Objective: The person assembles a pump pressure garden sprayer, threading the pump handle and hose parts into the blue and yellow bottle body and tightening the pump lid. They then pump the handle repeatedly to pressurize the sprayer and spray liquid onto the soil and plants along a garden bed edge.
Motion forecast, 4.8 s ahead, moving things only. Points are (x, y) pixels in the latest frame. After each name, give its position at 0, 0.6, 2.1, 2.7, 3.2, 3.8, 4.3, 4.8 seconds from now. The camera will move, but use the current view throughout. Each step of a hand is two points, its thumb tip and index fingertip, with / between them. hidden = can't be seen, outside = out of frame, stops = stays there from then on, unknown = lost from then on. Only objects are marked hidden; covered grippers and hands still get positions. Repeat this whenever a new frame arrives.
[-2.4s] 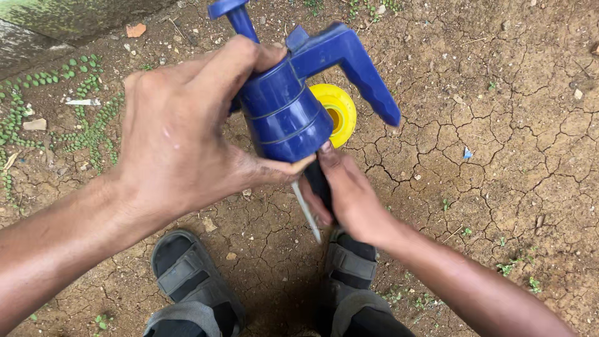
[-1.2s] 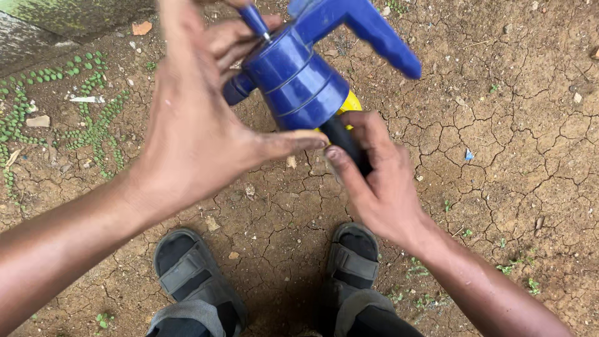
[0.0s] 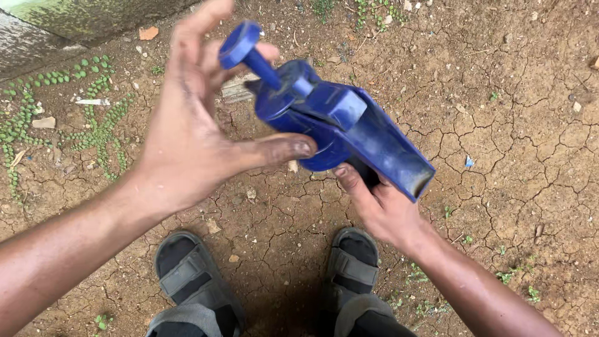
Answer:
blue sprayer pump head: (309, 114) (326, 164) (293, 182) (325, 177) (326, 178) (287, 109) (315, 119) (335, 135)
left hand: (301, 151)/(250, 13) (260, 179)/(310, 129) (236, 153)/(204, 159) (312, 213)/(335, 135) (309, 201)/(326, 130) (270, 96)/(269, 67) (308, 117)/(301, 63) (318, 126)/(314, 70)
right hand: (337, 171)/(337, 147) (360, 181)/(370, 165) (328, 199)/(328, 210) (355, 215)/(328, 213) (353, 215)/(333, 221) (327, 168)/(325, 160) (357, 172)/(334, 207) (366, 177)/(347, 222)

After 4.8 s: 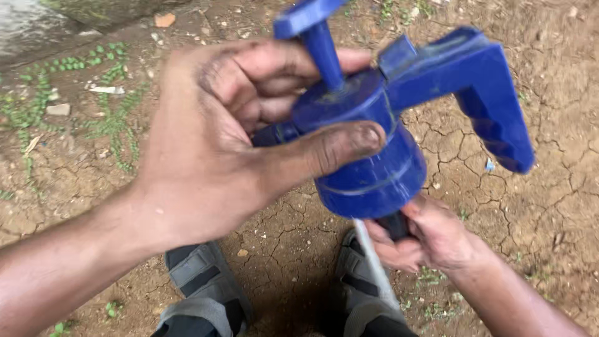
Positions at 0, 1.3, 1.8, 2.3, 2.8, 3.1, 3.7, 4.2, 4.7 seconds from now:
blue sprayer pump head: (360, 136) (345, 144) (316, 146) (308, 138) (318, 141) (414, 132) (426, 13) (408, 81) (438, 125)
left hand: (347, 127)/(346, 66) (379, 157)/(348, 107) (300, 111)/(316, 111) (290, 99)/(320, 109) (320, 113)/(337, 108) (412, 225)/(427, 47) (447, 34)/outside (400, 161)/(399, 22) (426, 193)/(441, 57)
right hand: (388, 181)/(365, 226) (331, 150)/(303, 132) (318, 161)/(298, 175) (286, 207)/(289, 198) (296, 192)/(293, 189) (372, 163)/(374, 129) (369, 125)/(376, 89) (372, 128)/(392, 103) (376, 134)/(389, 107)

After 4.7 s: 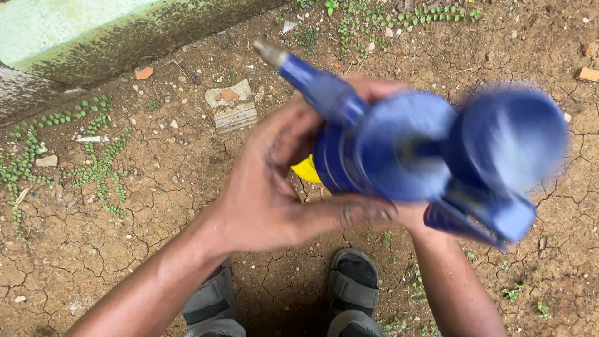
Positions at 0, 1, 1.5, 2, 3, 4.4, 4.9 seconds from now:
blue sprayer pump head: (393, 150) (413, 80) (325, 197) (327, 160) stops
yellow sprayer bottle: (306, 168) (306, 168) (306, 168) (306, 168) (305, 141) (320, 143) (315, 134)
left hand: (377, 218)/(368, 100) (313, 154)/(323, 138) (278, 148)/(289, 110) (296, 190)/(273, 142) (328, 178)/(294, 109) (329, 181)/(286, 115) (340, 184)/(314, 107)
right hand: (345, 159)/(353, 134) (347, 162)/(357, 146) (326, 175)/(331, 152) (378, 188)/(419, 144) (402, 176)/(396, 152) (407, 235)/(404, 188) (379, 197)/(375, 150)

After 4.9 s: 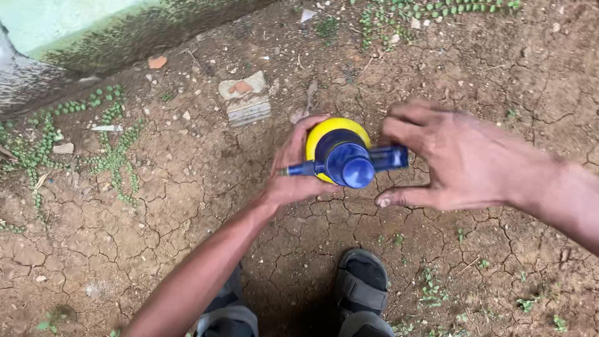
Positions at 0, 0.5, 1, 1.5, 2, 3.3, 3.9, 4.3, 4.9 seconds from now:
blue sprayer pump head: (343, 159) (341, 170) (354, 170) (359, 168) (380, 174) (302, 147) (353, 160) (388, 142) (394, 152)
yellow sprayer bottle: (332, 144) (341, 139) (342, 143) (346, 145) (369, 150) hidden hidden hidden hidden
left hand: (353, 185)/(330, 104) (348, 176)/(334, 114) (351, 198)/(343, 110) (370, 193)/(348, 115) (367, 215)/(377, 125) (311, 152)/(329, 134) (380, 165)/(372, 108) (414, 154)/(409, 115) (405, 157)/(402, 118)
right hand: (394, 202)/(393, 150) (379, 248)/(335, 202) (425, 239)/(350, 202) outside/(546, 112) (431, 221)/(421, 170) (313, 264)/(343, 205) (316, 172)/(341, 173) (352, 163)/(381, 162) (422, 166)/(433, 175)

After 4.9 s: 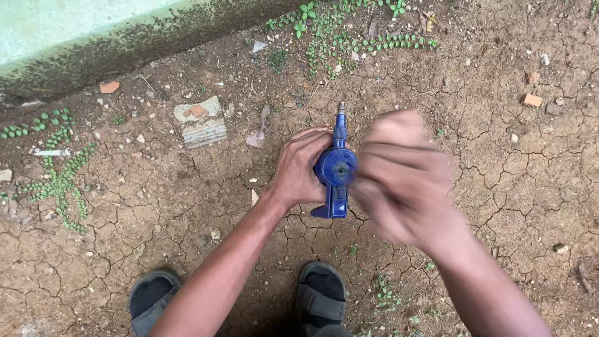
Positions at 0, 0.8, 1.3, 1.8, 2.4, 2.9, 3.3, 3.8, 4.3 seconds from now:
blue sprayer pump head: (337, 168) (332, 167) (335, 171) (323, 167) (319, 160) (332, 172) (328, 167) (328, 125) (330, 129)
right hand: (355, 180)/(366, 188) (338, 177)/(350, 178) (354, 217)/(363, 203) (317, 193)/(328, 184) (333, 182)/(340, 176) (321, 204)/(336, 198) (319, 188)/(333, 184) (296, 176)/(311, 182) (298, 184)/(312, 184)

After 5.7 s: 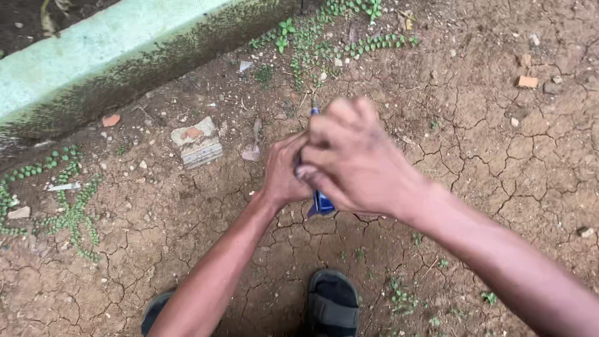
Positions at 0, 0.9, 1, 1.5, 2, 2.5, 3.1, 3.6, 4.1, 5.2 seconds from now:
blue sprayer pump head: (316, 173) (317, 161) (317, 160) (306, 148) (319, 175) (320, 162) (313, 197) (283, 227) (249, 93) (151, 169)
yellow sprayer bottle: hidden hidden hidden hidden hidden hidden (333, 215) (283, 259) (279, 117) (180, 164)
left hand: (341, 160)/(338, 126) (342, 167)/(340, 126) (342, 168)/(341, 133) (337, 159)/(333, 130) (345, 176)/(334, 128) (345, 169)/(333, 130) (312, 247)/(324, 171) (283, 288)/(299, 181) (217, 86)/(235, 90) (87, 164)/(123, 136)
right hand: (315, 181)/(325, 175) (300, 218)/(333, 173) (298, 226)/(324, 182) (287, 238)/(308, 201) (312, 209)/(320, 167) (326, 199)/(330, 191) (308, 255)/(297, 274) (337, 294)/(320, 299) (290, 159)/(282, 187) (198, 212)/(215, 230)

